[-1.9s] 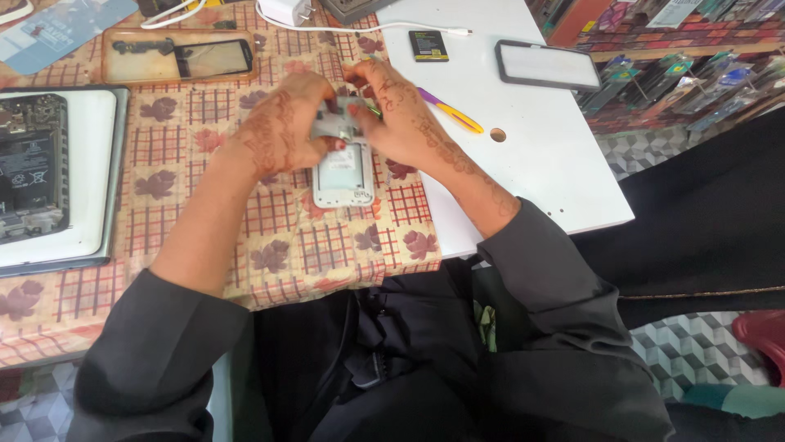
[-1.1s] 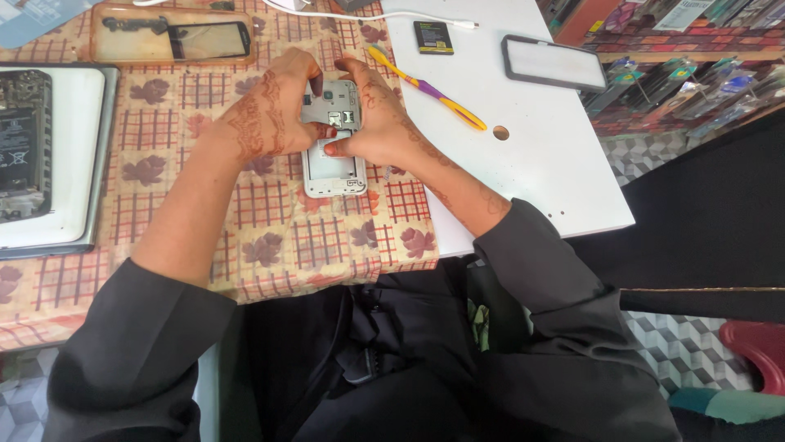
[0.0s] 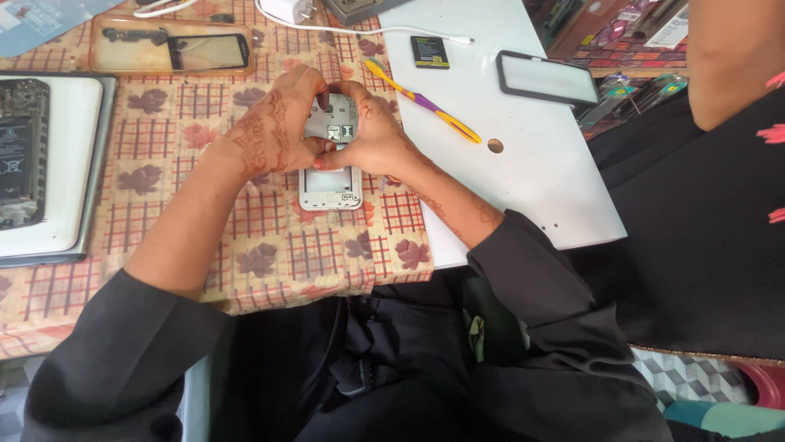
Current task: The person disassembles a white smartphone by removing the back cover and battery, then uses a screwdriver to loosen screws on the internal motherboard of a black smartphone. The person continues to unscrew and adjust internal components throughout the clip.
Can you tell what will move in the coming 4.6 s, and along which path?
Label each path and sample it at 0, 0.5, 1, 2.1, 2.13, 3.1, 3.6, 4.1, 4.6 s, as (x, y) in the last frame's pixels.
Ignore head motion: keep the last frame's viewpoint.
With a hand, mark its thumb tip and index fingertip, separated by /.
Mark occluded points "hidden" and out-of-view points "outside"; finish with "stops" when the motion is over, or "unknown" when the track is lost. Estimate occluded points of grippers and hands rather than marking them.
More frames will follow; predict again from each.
left hand: (325, 151)/(322, 92) (323, 155)/(316, 97) (321, 157)/(314, 103) (324, 149)/(322, 95) (324, 149)/(323, 95) (325, 120)/(317, 86) (324, 108)/(322, 97) (324, 110)/(318, 106) (316, 101)/(316, 106)
right hand: (319, 167)/(329, 89) (316, 167)/(327, 91) (318, 172)/(328, 98) (325, 161)/(329, 90) (325, 161)/(329, 90) (333, 136)/(336, 77) (336, 125)/(336, 78) (342, 125)/(336, 75) (345, 102)/(337, 104)

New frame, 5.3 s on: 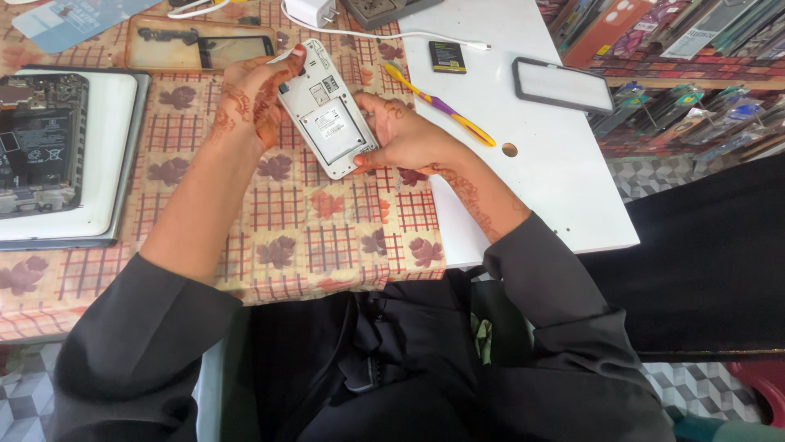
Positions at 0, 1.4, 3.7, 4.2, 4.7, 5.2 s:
white smartphone with back cover off: (324, 109) (340, 88) (398, 185) (456, 179) (504, 173) (503, 171)
black smartphone with exposed motherboard: (39, 144) (39, 144) (49, 143) (58, 129) (162, 85) (333, 162)
black and green screwdriver: hidden hidden (398, 106) (398, 106) (398, 106) (409, 122)
left hand: (301, 50)/(293, 69) (298, 40)/(310, 63) (60, 98)/outside (51, 82)/outside (104, 45)/(78, 19) (317, 122)/(315, 96)
right hand: (355, 165)/(331, 111) (342, 160)/(340, 133) (393, 204)/(380, 153) (445, 197)/(438, 147) (482, 184)/(472, 131) (424, 133)/(412, 112)

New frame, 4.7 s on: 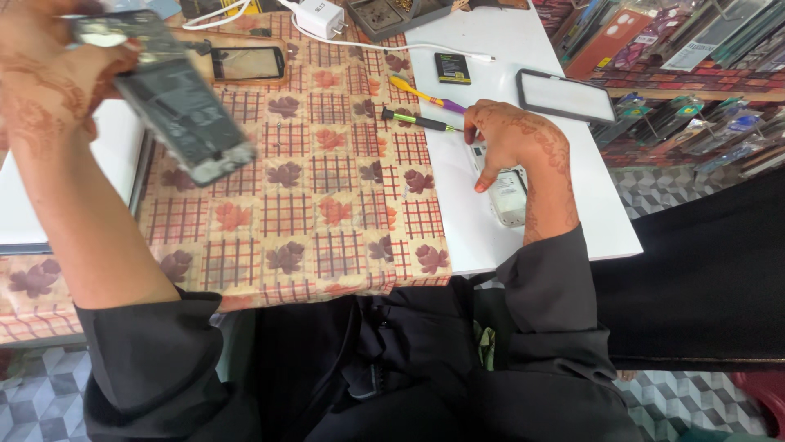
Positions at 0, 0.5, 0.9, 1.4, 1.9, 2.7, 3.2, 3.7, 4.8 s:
black smartphone with exposed motherboard: (174, 98) (337, 173) (352, 182) (353, 185) (353, 185) (353, 185) (352, 184) (354, 189) (353, 191)
black and green screwdriver: (422, 122) (412, 136) (431, 66) (366, 111) (329, 140) (341, 133) (399, 91) (406, 94) (409, 93)
left hand: (119, 60)/(96, 35) (323, 134)/(321, 109) (343, 148)/(338, 123) (239, 96)/(249, 86) (270, 136)/(269, 118) (264, 129)/(271, 113) (344, 190)/(331, 122) (347, 198)/(336, 133) (347, 200)/(337, 135)
right hand: (482, 194)/(472, 143) (425, 144)/(414, 125) (421, 74)/(431, 53) (369, 117)/(362, 103) (340, 147)/(327, 134) (351, 135)/(338, 128) (403, 74)/(403, 89) (401, 77)/(407, 90) (402, 77)/(410, 92)

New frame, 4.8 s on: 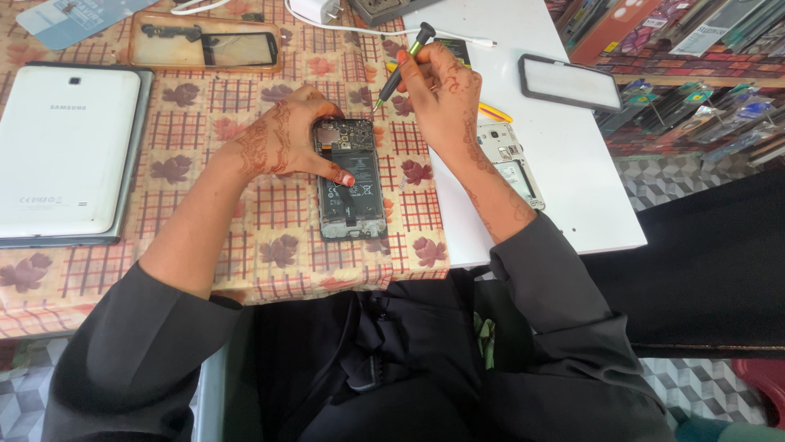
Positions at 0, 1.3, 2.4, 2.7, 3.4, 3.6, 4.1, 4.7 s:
black and green screwdriver: (402, 68) (409, 65) (429, 60) (424, 68) (413, 72) (412, 72) (409, 74) (399, 82)
left hand: (345, 188)/(334, 120) (347, 194)/(335, 122) (339, 201)/(329, 112) (340, 199)/(335, 116) (342, 200)/(337, 113) (342, 200)/(337, 112) (342, 199)/(337, 114) (356, 187)/(365, 126)
right hand: (401, 56)/(410, 73) (414, 56)/(417, 63) (438, 53)/(439, 49) (432, 55)/(431, 60) (421, 63)/(423, 64) (422, 64)/(424, 64) (411, 65)/(416, 67) (401, 74)/(408, 75)

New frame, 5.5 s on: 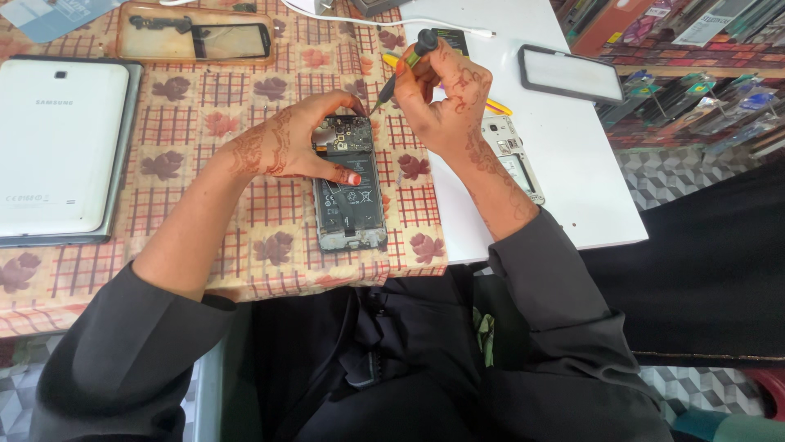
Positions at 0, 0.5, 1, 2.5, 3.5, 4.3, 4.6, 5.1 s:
black and green screwdriver: (400, 74) (396, 75) (385, 74) (373, 72) stops
left hand: (353, 184)/(362, 113) (353, 184)/(359, 114) (351, 181)/(342, 120) (348, 180)/(349, 112) (347, 181)/(356, 119) stops
right hand: (402, 64)/(405, 59) (401, 69)/(400, 62) (385, 68)/(382, 61) (356, 99)/(380, 33) (375, 86)/(384, 39) (359, 90)/(375, 40) (368, 86)/(380, 36) (351, 108)/(387, 31)

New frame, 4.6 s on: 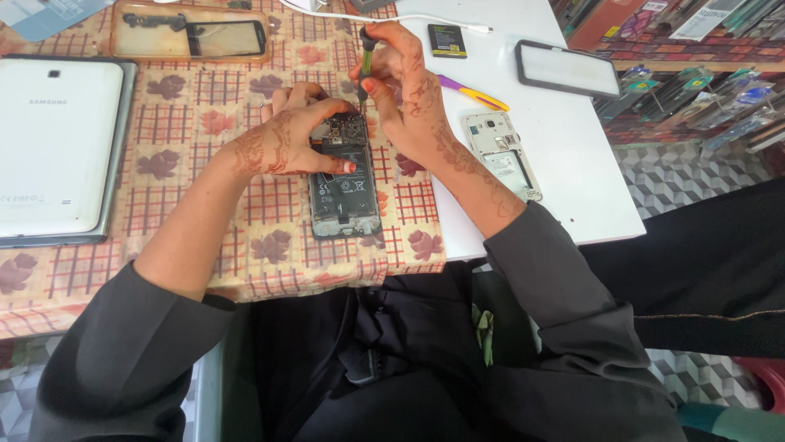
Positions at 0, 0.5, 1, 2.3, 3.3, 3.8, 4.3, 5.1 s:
black and green screwdriver: (365, 70) (370, 69) (369, 65) (368, 69) (378, 65) (382, 57) (380, 60) (387, 58)
left hand: (344, 178)/(350, 117) (344, 179)/(351, 112) (342, 178)/(350, 119) (346, 178)/(340, 111) (348, 175)/(339, 105) (351, 166)/(340, 107) (350, 166)/(340, 107) (238, 91)/(246, 70)
right hand: (365, 83)/(377, 31) (348, 105)/(383, 26) (367, 82)/(384, 15) (365, 78)/(386, 22) (361, 90)/(391, 20) (370, 68)/(404, 14) (367, 69)/(398, 16) (377, 65)/(412, 15)

